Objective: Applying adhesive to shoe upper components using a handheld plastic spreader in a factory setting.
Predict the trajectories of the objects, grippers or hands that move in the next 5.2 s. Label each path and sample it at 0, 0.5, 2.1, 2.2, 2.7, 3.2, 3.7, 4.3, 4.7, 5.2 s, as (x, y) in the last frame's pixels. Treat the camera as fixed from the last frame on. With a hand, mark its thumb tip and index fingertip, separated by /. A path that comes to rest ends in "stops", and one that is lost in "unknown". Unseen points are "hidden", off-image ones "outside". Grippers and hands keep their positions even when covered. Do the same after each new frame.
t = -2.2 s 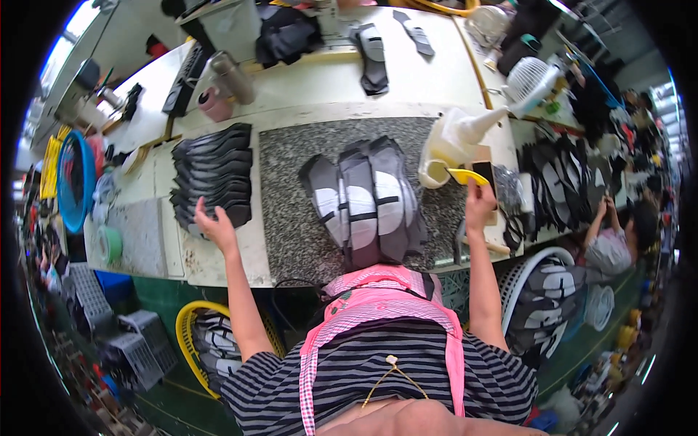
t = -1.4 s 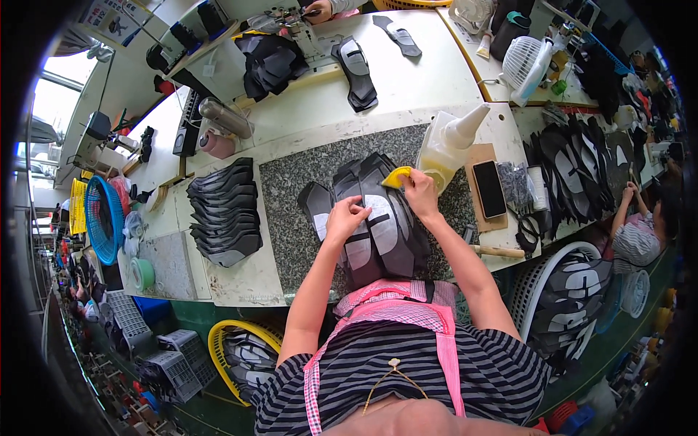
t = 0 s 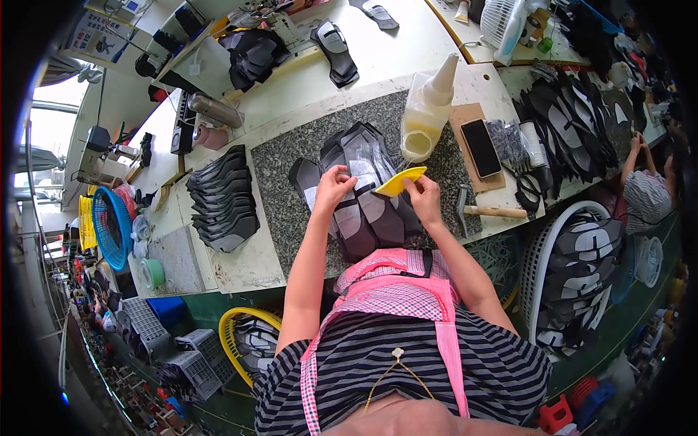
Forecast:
yellow plastic spreader: (399, 181) (421, 211) (403, 179) (402, 179) (431, 157) (442, 156) (441, 145) (402, 145) (421, 176) (424, 205)
gray and black shoe upper: (368, 187) (368, 191) (363, 190) (357, 194) (234, 253) stops
left hand: (356, 178)/(349, 171) (355, 177)/(346, 168) (356, 207)/(354, 201) (353, 211)/(351, 205) (232, 262)/(230, 264) (222, 264)/(218, 262) (352, 184)/(343, 177) (365, 167)/(358, 165) (364, 166)/(355, 165) (359, 163)/(352, 168)
right hand: (410, 174)/(411, 176) (429, 212)/(424, 207) (406, 179)/(411, 179) (407, 178)/(411, 178) (432, 157)/(439, 158) (446, 156)/(450, 162) (446, 139)/(448, 143) (405, 145)/(409, 146) (426, 173)/(427, 172) (433, 208)/(428, 199)

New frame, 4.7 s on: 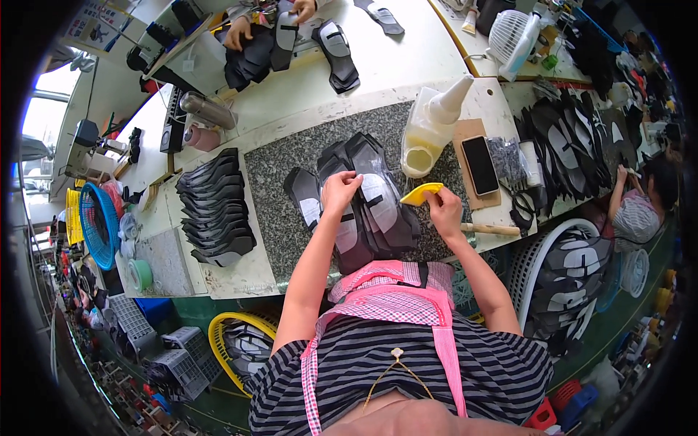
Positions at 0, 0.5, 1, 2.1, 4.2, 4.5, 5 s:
yellow plastic spreader: (421, 193) (422, 221) (422, 247) (389, 145) (448, 182) (433, 180) (406, 187)
gray and black shoe upper: (380, 199) (373, 199) (370, 199) (375, 199) (224, 264) stops
left hand: (362, 177)/(353, 174) (356, 173)/(349, 178) (352, 172)/(345, 175) (359, 178)/(355, 182) (214, 262)/(208, 266) (337, 215)/(304, 202) (351, 219)/(336, 208)
right hand: (426, 190)/(427, 189) (431, 224)/(427, 216) (434, 250)/(426, 243) (394, 146)/(400, 148) (452, 183)/(455, 187) (438, 180)/(441, 184) (412, 186)/(416, 189)

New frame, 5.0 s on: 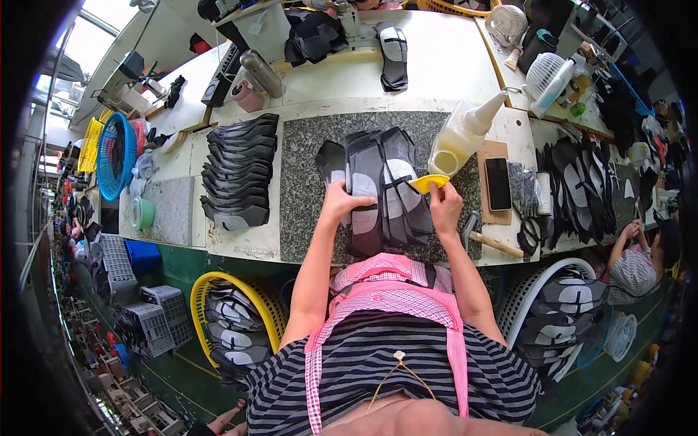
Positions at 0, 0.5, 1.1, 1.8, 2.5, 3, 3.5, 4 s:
yellow plastic spreader: (429, 183) (432, 183) (447, 160) (417, 150) (459, 172) (423, 199) (445, 227) (433, 242)
stack of gray shoe uppers: (364, 199) (367, 187) (397, 192) stops
gray and black shoe upper: (364, 197) (365, 185) (396, 190) (393, 192) (396, 191) (391, 192) stops
left hand: (371, 200)/(359, 190) (359, 174)/(360, 166) (391, 184)/(376, 172) (388, 190)/(376, 176) (387, 183)/(379, 178) (384, 185)/(376, 169) stops
right hand: (434, 183)/(437, 187) (439, 184)/(440, 187) (451, 161)/(450, 163) (424, 151)/(429, 154) (461, 172)/(461, 174) (429, 197)/(434, 198) (452, 229)/(447, 223) (443, 245)/(437, 238)

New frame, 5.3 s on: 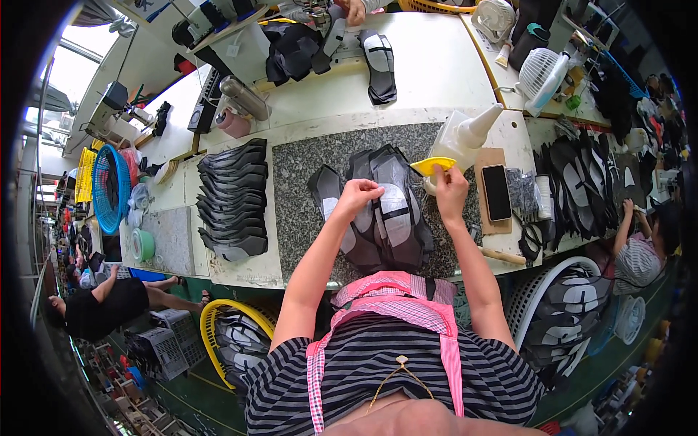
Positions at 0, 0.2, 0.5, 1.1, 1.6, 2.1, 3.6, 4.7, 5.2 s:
yellow plastic spreader: (432, 166) (433, 180) (419, 192) (415, 197) (443, 179) (461, 184) (433, 203) (430, 259) (416, 203)
gray and black shoe upper: (395, 210) (389, 213) (394, 221) (372, 238) (238, 264) (235, 258) stops
gray and black shoe upper: hidden hidden hidden hidden (372, 211) (372, 211) (389, 217) stops
left hand: (383, 190)/(379, 192) (375, 194)/(370, 194) (376, 224)/(370, 214) (367, 248)/(362, 248) (227, 268)/(224, 271) (215, 275)/(205, 277) (380, 209)/(370, 198) (377, 203)/(371, 196) (373, 196)/(375, 197)
right hand: (438, 165)/(443, 174) (438, 181)/(441, 185) (423, 193)/(425, 191) (423, 196)/(424, 195) (448, 178)/(446, 182) (466, 186)/(468, 192) (436, 203)/(437, 202) (441, 264)/(435, 256) (425, 205)/(423, 199)

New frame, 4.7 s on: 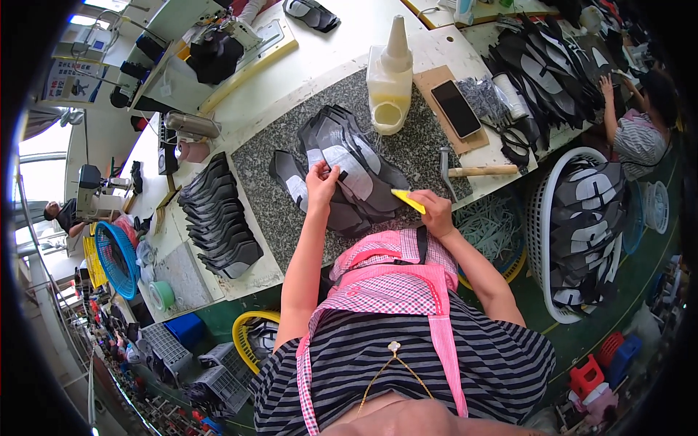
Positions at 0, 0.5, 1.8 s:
yellow plastic spreader: (409, 201) (367, 149) (359, 111)
left hand: (337, 166)/(331, 162) (331, 161)/(336, 161) (342, 148)/(342, 150)
right hand: (423, 202)/(413, 196) (376, 147)/(373, 142) (362, 109)/(371, 111)

